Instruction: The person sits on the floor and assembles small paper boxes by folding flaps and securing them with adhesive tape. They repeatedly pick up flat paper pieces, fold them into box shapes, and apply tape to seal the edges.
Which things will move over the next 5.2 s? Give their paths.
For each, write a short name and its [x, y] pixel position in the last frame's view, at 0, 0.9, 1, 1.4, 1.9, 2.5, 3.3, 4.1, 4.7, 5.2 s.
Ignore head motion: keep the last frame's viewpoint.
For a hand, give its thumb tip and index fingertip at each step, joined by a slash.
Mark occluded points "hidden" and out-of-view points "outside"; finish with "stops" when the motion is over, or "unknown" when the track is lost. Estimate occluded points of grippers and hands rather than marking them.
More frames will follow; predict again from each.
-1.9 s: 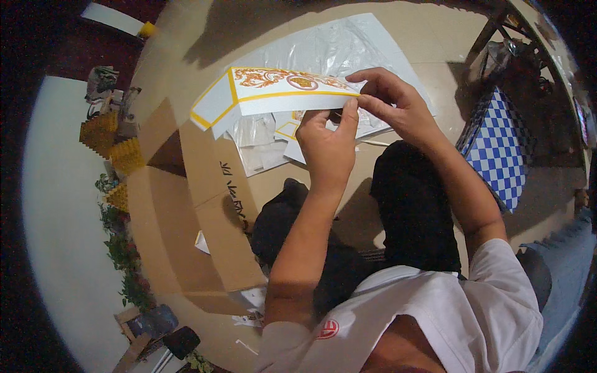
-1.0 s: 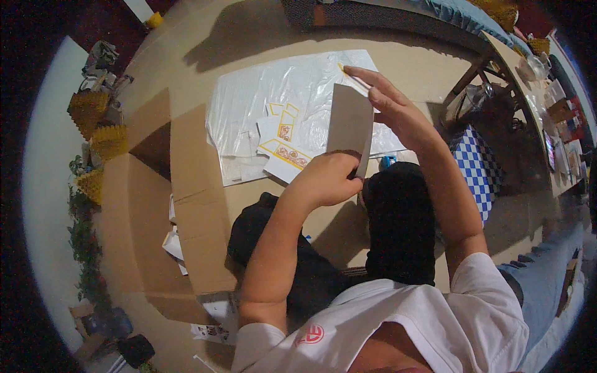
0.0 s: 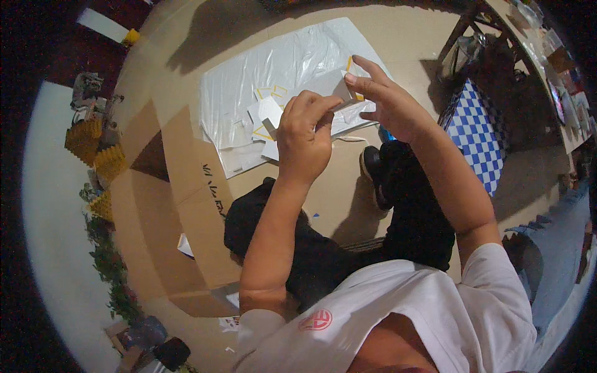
white paper box with yellow trim and orange pattern: [326, 93] [342, 138] [342, 135] [342, 123] [344, 134] [338, 145] [333, 130] [341, 130] [331, 109] [321, 111]
left hand: [328, 116]/[338, 103] [335, 116]/[333, 112] [334, 118]/[331, 112] [334, 113]/[331, 110] [339, 116]/[332, 103] [342, 122]/[335, 115] [322, 101]/[323, 99] [338, 97]/[339, 100] [336, 94]/[339, 98] [317, 98]/[319, 100]
right hand: [350, 80]/[358, 66] [345, 102]/[344, 104] [345, 105]/[346, 106] [343, 98]/[340, 97] [342, 98]/[336, 92] [338, 96]/[323, 79] [338, 97]/[328, 80] [347, 88]/[334, 77] [345, 88]/[337, 77] [384, 60]/[365, 63]

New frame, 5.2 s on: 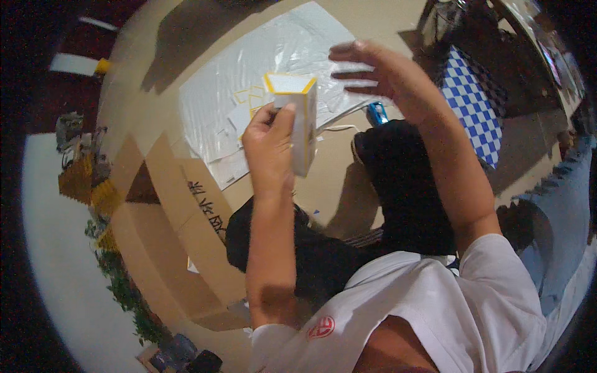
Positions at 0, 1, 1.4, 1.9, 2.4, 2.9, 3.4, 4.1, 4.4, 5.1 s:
white paper box with yellow trim and orange pattern: [297, 117] [318, 126] [315, 129] [310, 132] [312, 124] [313, 136] [307, 134] [296, 107] [278, 103] [305, 134]
left hand: [290, 104]/[293, 104] [314, 129]/[314, 134] [311, 129]/[310, 133] [308, 128]/[308, 130] [313, 128]/[310, 134] [323, 141]/[318, 145] [325, 143]/[317, 143] [300, 143]/[296, 125] [259, 154]/[258, 109] [235, 138]/[234, 98]
right hand: [359, 47]/[339, 52] [384, 125]/[385, 127] [388, 129]/[385, 133] [384, 137]/[385, 139] [358, 101]/[345, 80] [341, 130]/[301, 98] [339, 132]/[303, 105] [323, 73]/[303, 86] [320, 83]/[287, 59] [281, 115]/[280, 104]

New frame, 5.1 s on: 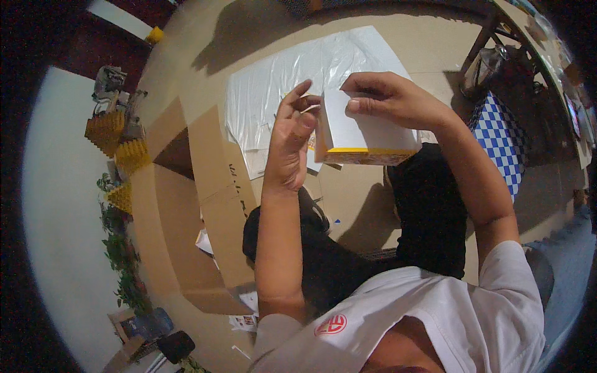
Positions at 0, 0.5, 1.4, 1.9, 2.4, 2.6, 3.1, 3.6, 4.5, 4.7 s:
white paper box with yellow trim and orange pattern: [364, 131] [368, 137] [360, 136] [369, 137] [367, 113] [374, 118] [397, 134] [388, 148] [396, 144] [395, 141]
left hand: [310, 116]/[308, 88] [326, 114]/[321, 106] [335, 114]/[326, 110] [341, 112]/[340, 111] [315, 111]/[319, 110] [312, 116]/[319, 114] [385, 151]/[370, 112] [390, 143]/[383, 137] [388, 149]/[390, 140] [392, 148]/[391, 140]
right hand: [349, 109]/[347, 102] [350, 109]/[349, 103] [373, 124]/[371, 106] [356, 125]/[349, 105] [417, 61]/[400, 51] [414, 75]/[393, 76] [393, 109]/[397, 120] [402, 130]/[398, 122] [403, 130]/[398, 116] [398, 129]/[385, 102]

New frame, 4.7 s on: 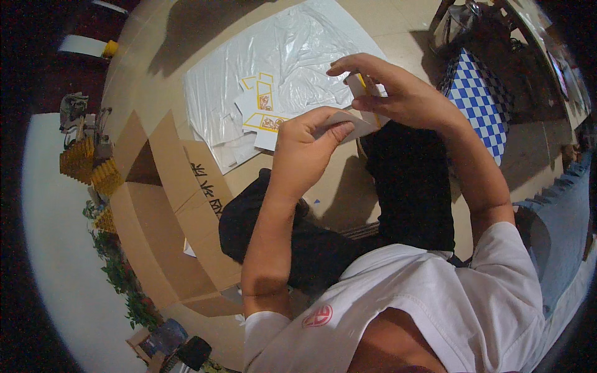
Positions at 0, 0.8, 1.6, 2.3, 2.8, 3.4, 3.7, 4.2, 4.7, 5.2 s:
white paper box with yellow trim and orange pattern: [354, 119] [353, 143] [320, 115] [325, 103] [333, 108] [336, 109] [331, 110] [322, 98] [311, 74] [285, 79]
left hand: [352, 128]/[351, 118] [357, 122]/[352, 111] [307, 92]/[305, 93] [310, 95]/[311, 98] [318, 104]/[315, 105] [324, 107]/[321, 108] [319, 107]/[317, 109] [311, 99]/[309, 104] [315, 91]/[308, 91] [316, 100]/[312, 94]
right hand: [356, 105]/[337, 76] [361, 109]/[336, 96] [354, 90]/[340, 75] [370, 84]/[365, 81] [393, 124]/[394, 121] [389, 122]/[390, 124] [393, 124]/[391, 128] [391, 132]/[390, 136] [344, 68]/[341, 68] [323, 75]/[320, 66]

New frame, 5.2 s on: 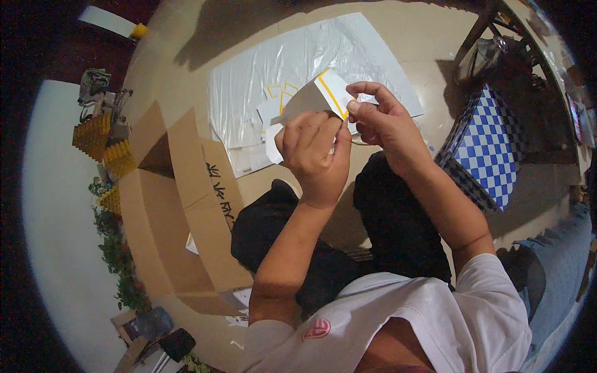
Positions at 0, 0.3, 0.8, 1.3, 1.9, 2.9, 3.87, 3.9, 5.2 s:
white paper box with yellow trim and orange pattern: [315, 103] [305, 103] [325, 102] [322, 143] [296, 123] [312, 98] [315, 108] [318, 108] [347, 123]
left hand: [342, 128]/[339, 122] [342, 134]/[340, 128] [334, 128]/[329, 127] [297, 115]/[307, 112] [249, 108]/[260, 100] [331, 114]/[333, 122] [333, 123]/[331, 129] [336, 123]/[334, 130] [364, 144]/[359, 145]
right hand: [353, 105]/[349, 94] [350, 106]/[345, 96] [340, 109]/[350, 75] [332, 130]/[339, 77] [338, 129]/[330, 103] [356, 108]/[354, 82] [393, 106]/[392, 94] [402, 113]/[401, 102] [407, 155]/[404, 158]

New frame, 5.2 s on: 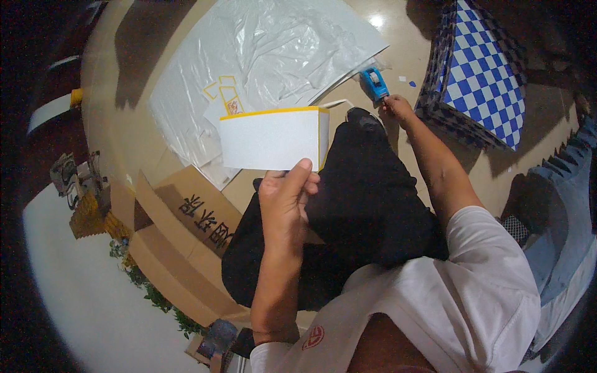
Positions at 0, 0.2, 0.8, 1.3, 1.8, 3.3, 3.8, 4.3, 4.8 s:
white paper box with yellow trim and orange pattern: [275, 138] [270, 141] [225, 146] [202, 161] [167, 195] [243, 232] [237, 225] [239, 223] [196, 211]
left hand: [306, 160]/[304, 156] [300, 160]/[300, 155] [280, 152]/[280, 146] [272, 178]/[277, 168] [238, 212]/[241, 195] [230, 231]/[220, 208] [228, 223]/[187, 192] [229, 215]/[203, 200] [207, 223]/[205, 218]
right hand: [385, 98]/[383, 103] [381, 102]/[381, 105] [299, 141]/[282, 102] [281, 163]/[265, 94] [241, 205]/[226, 115] [223, 210]/[219, 196] [240, 215]/[230, 188] [236, 210]/[235, 193] [231, 210]/[231, 188]

